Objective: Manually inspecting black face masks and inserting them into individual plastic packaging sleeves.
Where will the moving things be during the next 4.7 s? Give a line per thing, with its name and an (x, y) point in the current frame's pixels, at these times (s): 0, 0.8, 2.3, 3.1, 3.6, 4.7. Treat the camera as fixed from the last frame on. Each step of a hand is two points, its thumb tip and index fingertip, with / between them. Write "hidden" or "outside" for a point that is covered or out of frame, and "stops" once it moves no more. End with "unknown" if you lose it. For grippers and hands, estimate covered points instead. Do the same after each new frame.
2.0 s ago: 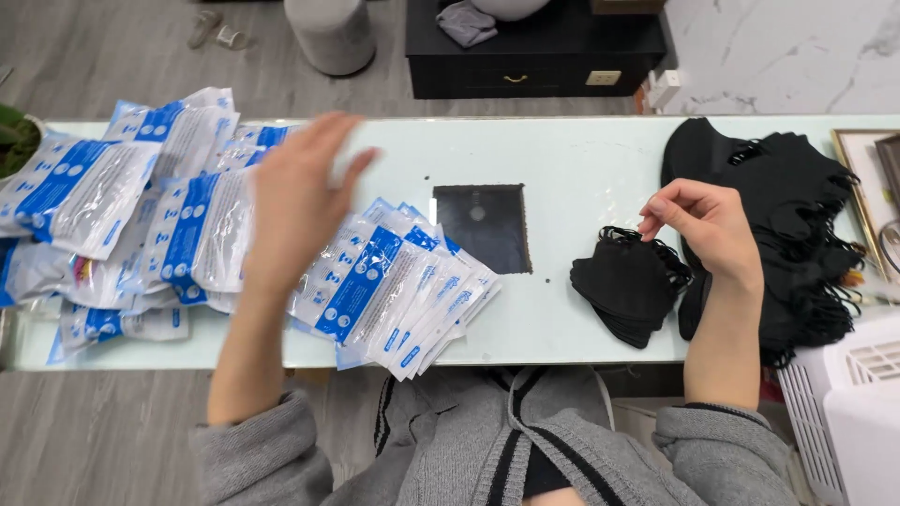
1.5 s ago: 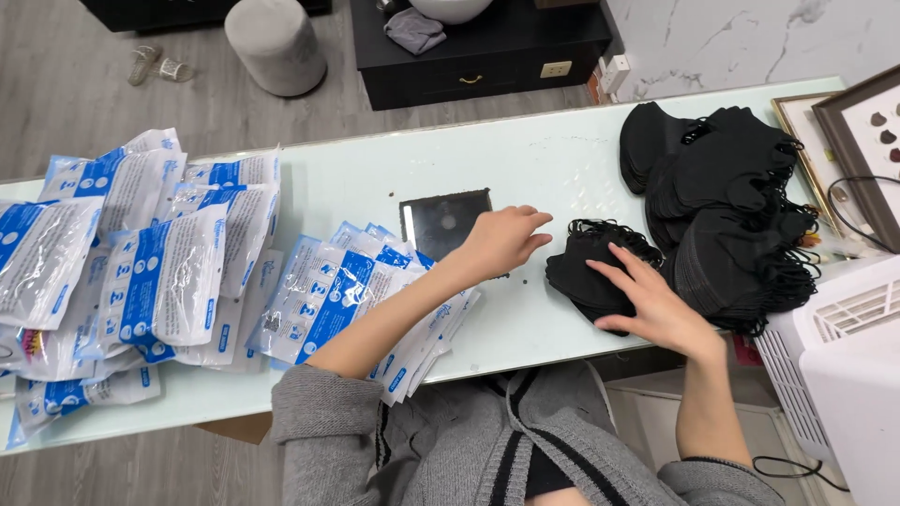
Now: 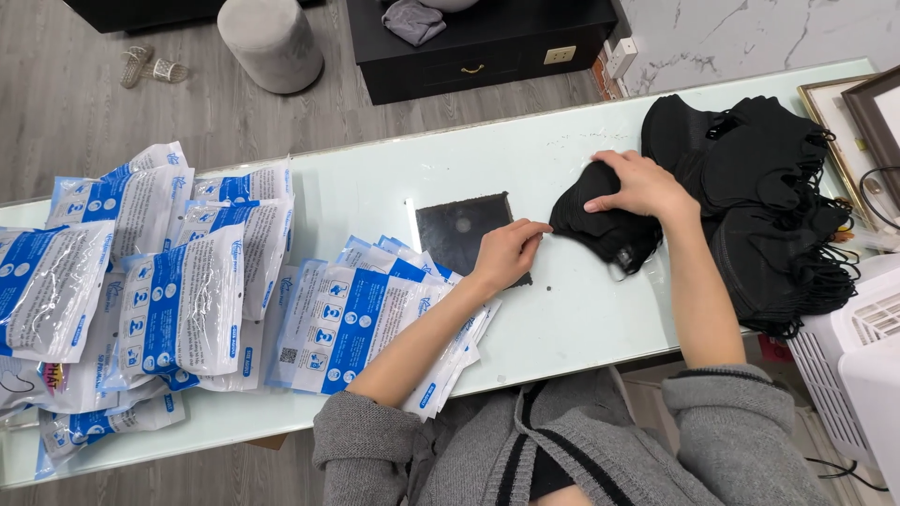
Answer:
small stack of black face masks: (605, 218) (624, 221) stops
bunch of black face masks: (598, 208) (568, 193) (513, 209) (506, 203) (519, 210) (527, 207)
black face mask: hidden hidden (588, 205) (560, 207) (523, 207) hidden
left hand: (535, 236)/(549, 230) (519, 207)/(516, 178) (509, 203)/(515, 192) (514, 198)/(522, 191) (483, 196)/(546, 209) (531, 221)/(535, 220)
right hand: (586, 215)/(594, 161) (598, 161)/(603, 149) (593, 192)/(608, 172) (577, 168)/(577, 157) (535, 171)/(540, 170) (603, 207)/(612, 159)

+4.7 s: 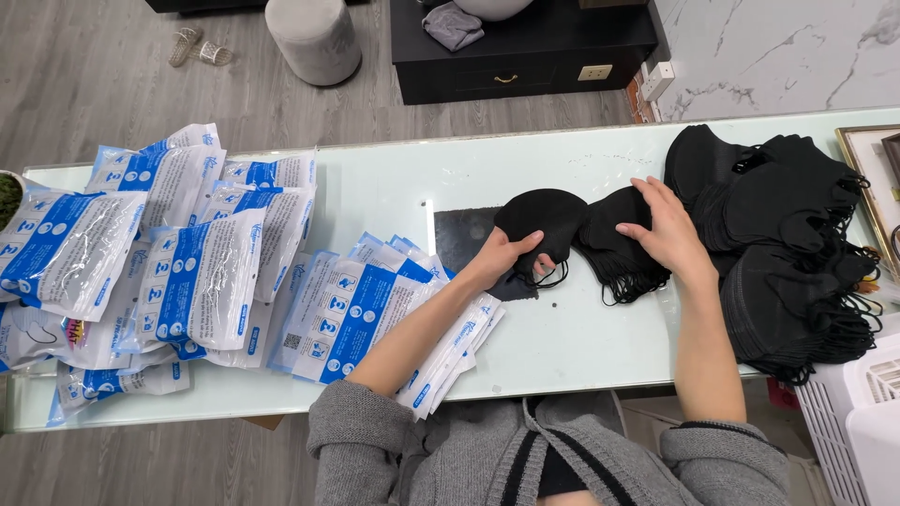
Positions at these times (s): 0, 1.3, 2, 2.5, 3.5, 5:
bunch of black face masks: (541, 222) (539, 215) (532, 208) (535, 214) (532, 210) (516, 199)
black face mask: (616, 225) (615, 224) (616, 215) (542, 210) hidden hidden
black face mask: hidden hidden hidden hidden (619, 227) (574, 209)
left hand: (544, 236)/(548, 236) (542, 234)/(547, 226) (533, 220)/(546, 212) (540, 222)/(541, 210) (535, 228)/(544, 219) (526, 205)/(543, 204)
right hand: (619, 230)/(633, 183) (628, 224)/(641, 196) (654, 192)/(666, 177) (576, 185)/(580, 178) (637, 214)/(640, 184) (606, 174)/(615, 172)

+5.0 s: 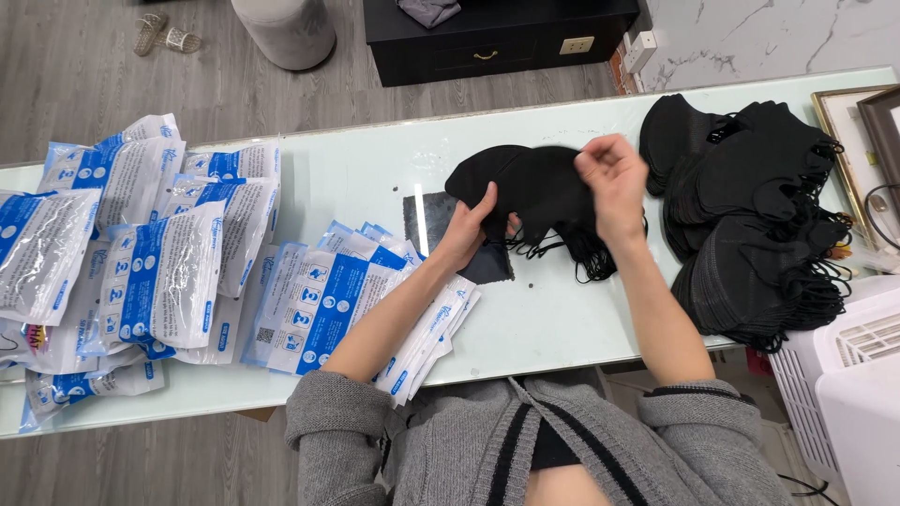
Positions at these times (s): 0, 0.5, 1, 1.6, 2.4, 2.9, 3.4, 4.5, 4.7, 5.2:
bunch of black face masks: (487, 179) (494, 183) (493, 181) (494, 183) (491, 188) (501, 192) (499, 189) (468, 182) (473, 192) (486, 197)
black face mask: (546, 187) (579, 180) (576, 189) (576, 188) (511, 186) hidden hidden hidden hidden hidden
black face mask: hidden hidden hidden hidden hidden hidden (580, 191) (472, 179) (476, 190) hidden
left hand: (497, 185)/(516, 183) (487, 183)/(516, 190) (490, 181)/(514, 187) (491, 181)/(514, 186) (443, 173)/(504, 171) (512, 212)/(517, 193) (508, 208)/(507, 186) (437, 179)/(487, 183) (492, 212)/(498, 205) (493, 210)/(498, 192)
right hand: (577, 149)/(586, 146) (607, 161)/(612, 147) (598, 176)/(605, 167) (597, 178)/(604, 171) (551, 156)/(552, 150) (546, 163)/(550, 155) (593, 170)/(596, 161) (489, 156)/(501, 154) (485, 167)/(495, 159) (575, 182)/(575, 157)

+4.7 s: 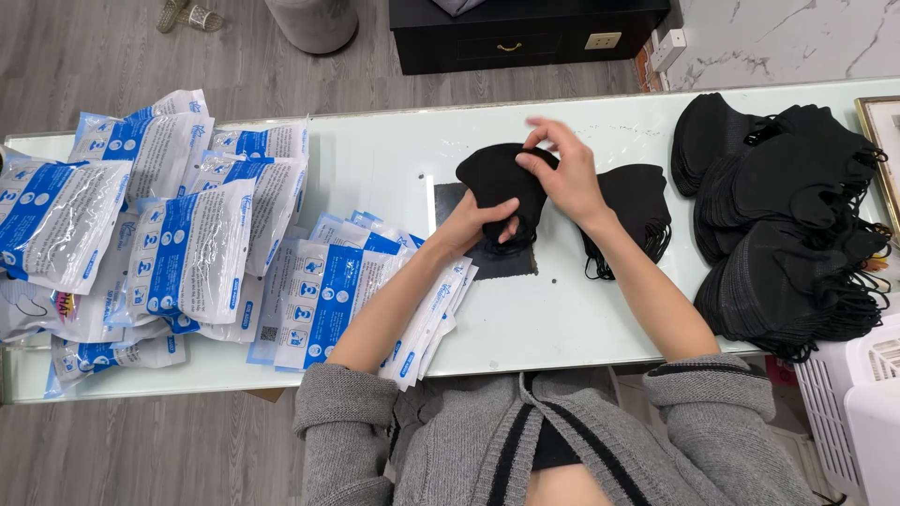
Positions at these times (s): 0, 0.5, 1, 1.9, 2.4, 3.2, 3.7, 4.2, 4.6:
black face mask: hidden (609, 209) (608, 204) (516, 182) (509, 184) hidden hidden hidden hidden
black face mask: hidden hidden hidden hidden hidden (603, 205) (606, 202) (520, 200) (511, 191)
left hand: (519, 203)/(526, 196) (519, 201)/(524, 182) (519, 198)/(526, 184) (451, 150)/(535, 181) (520, 208)/(526, 194) (519, 204)/(524, 184) (522, 200)/(526, 189) (493, 163)/(516, 168) (458, 157)/(532, 178)
right hand: (516, 156)/(527, 148) (605, 176)/(606, 151) (618, 173)/(616, 165) (539, 146)/(545, 149) (535, 154)/(543, 156) (615, 194)/(622, 167) (624, 171)/(623, 168) (539, 165)/(539, 154) (524, 160)/(528, 157)

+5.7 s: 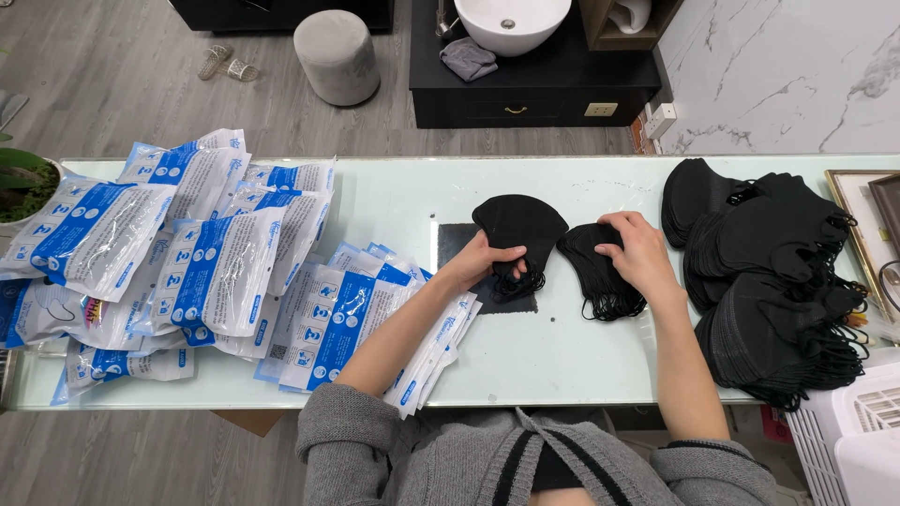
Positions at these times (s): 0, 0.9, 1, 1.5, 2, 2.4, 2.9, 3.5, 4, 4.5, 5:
bunch of black face masks: (520, 231) (521, 232) (521, 232) (522, 230) (511, 226) (511, 232) (515, 225) (515, 223) (512, 223) (504, 219) (508, 231)
black face mask: (596, 253) (596, 254) (597, 254) (597, 256) (561, 255) (514, 231) hidden hidden hidden hidden hidden
black face mask: hidden hidden hidden hidden hidden hidden (602, 258) (602, 258) (603, 258) (532, 266) (511, 230)
left hand: (526, 253)/(530, 242) (527, 251)/(531, 242) (527, 252)/(533, 241) (527, 249)/(532, 237) (521, 232)/(530, 238) (479, 207)/(537, 232) (523, 245)/(525, 238) (524, 247)/(525, 234) (524, 247)/(525, 233) (517, 225)/(519, 214) (465, 207)/(530, 223)
right hand: (598, 247)/(599, 219) (611, 236)/(621, 231) (618, 230)/(621, 225) (607, 235)/(613, 233) (570, 214)/(572, 213) (525, 194)/(526, 196) (610, 190)/(612, 184) (619, 253)/(620, 235) (622, 239)/(630, 233) (536, 237)/(539, 227) (525, 197)/(532, 197)

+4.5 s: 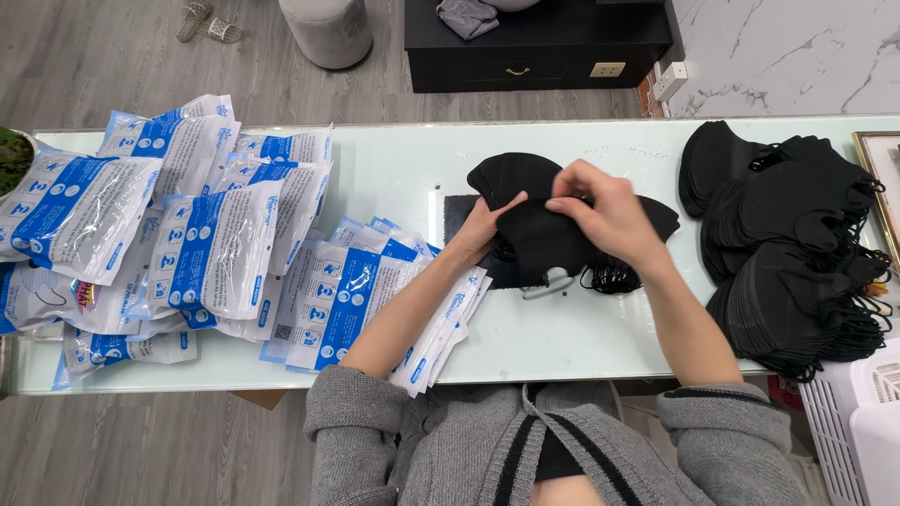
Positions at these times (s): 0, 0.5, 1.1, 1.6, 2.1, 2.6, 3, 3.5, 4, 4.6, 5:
bunch of black face masks: (515, 187) (520, 200) (528, 202) (529, 201) (528, 201) (529, 201) (520, 199) (523, 212) (528, 199) (528, 193) (523, 193)
black face mask: (546, 236) (523, 198) hidden hidden hidden hidden hidden hidden hidden hidden hidden
black face mask: hidden hidden hidden (612, 225) (611, 224) (612, 225) (573, 228) (526, 210) hidden hidden hidden
left hand: (529, 193)/(529, 181) (474, 174)/(542, 190) (542, 227)/(538, 215) (541, 228)/(538, 213) (542, 227)/(541, 211) (542, 225)/(540, 209) (530, 207)/(534, 194) (543, 235)/(552, 219) (540, 225)/(542, 216) (542, 224)/(541, 212) (531, 211)/(533, 191)
right hand: (551, 205)/(555, 195) (538, 162)/(546, 162) (586, 178)/(586, 164) (611, 224)/(609, 190) (616, 214)/(617, 192) (623, 206)/(629, 199) (576, 197)/(578, 184) (523, 178)/(526, 175) (627, 209)/(627, 183) (640, 204)/(643, 197) (631, 185)/(636, 171)

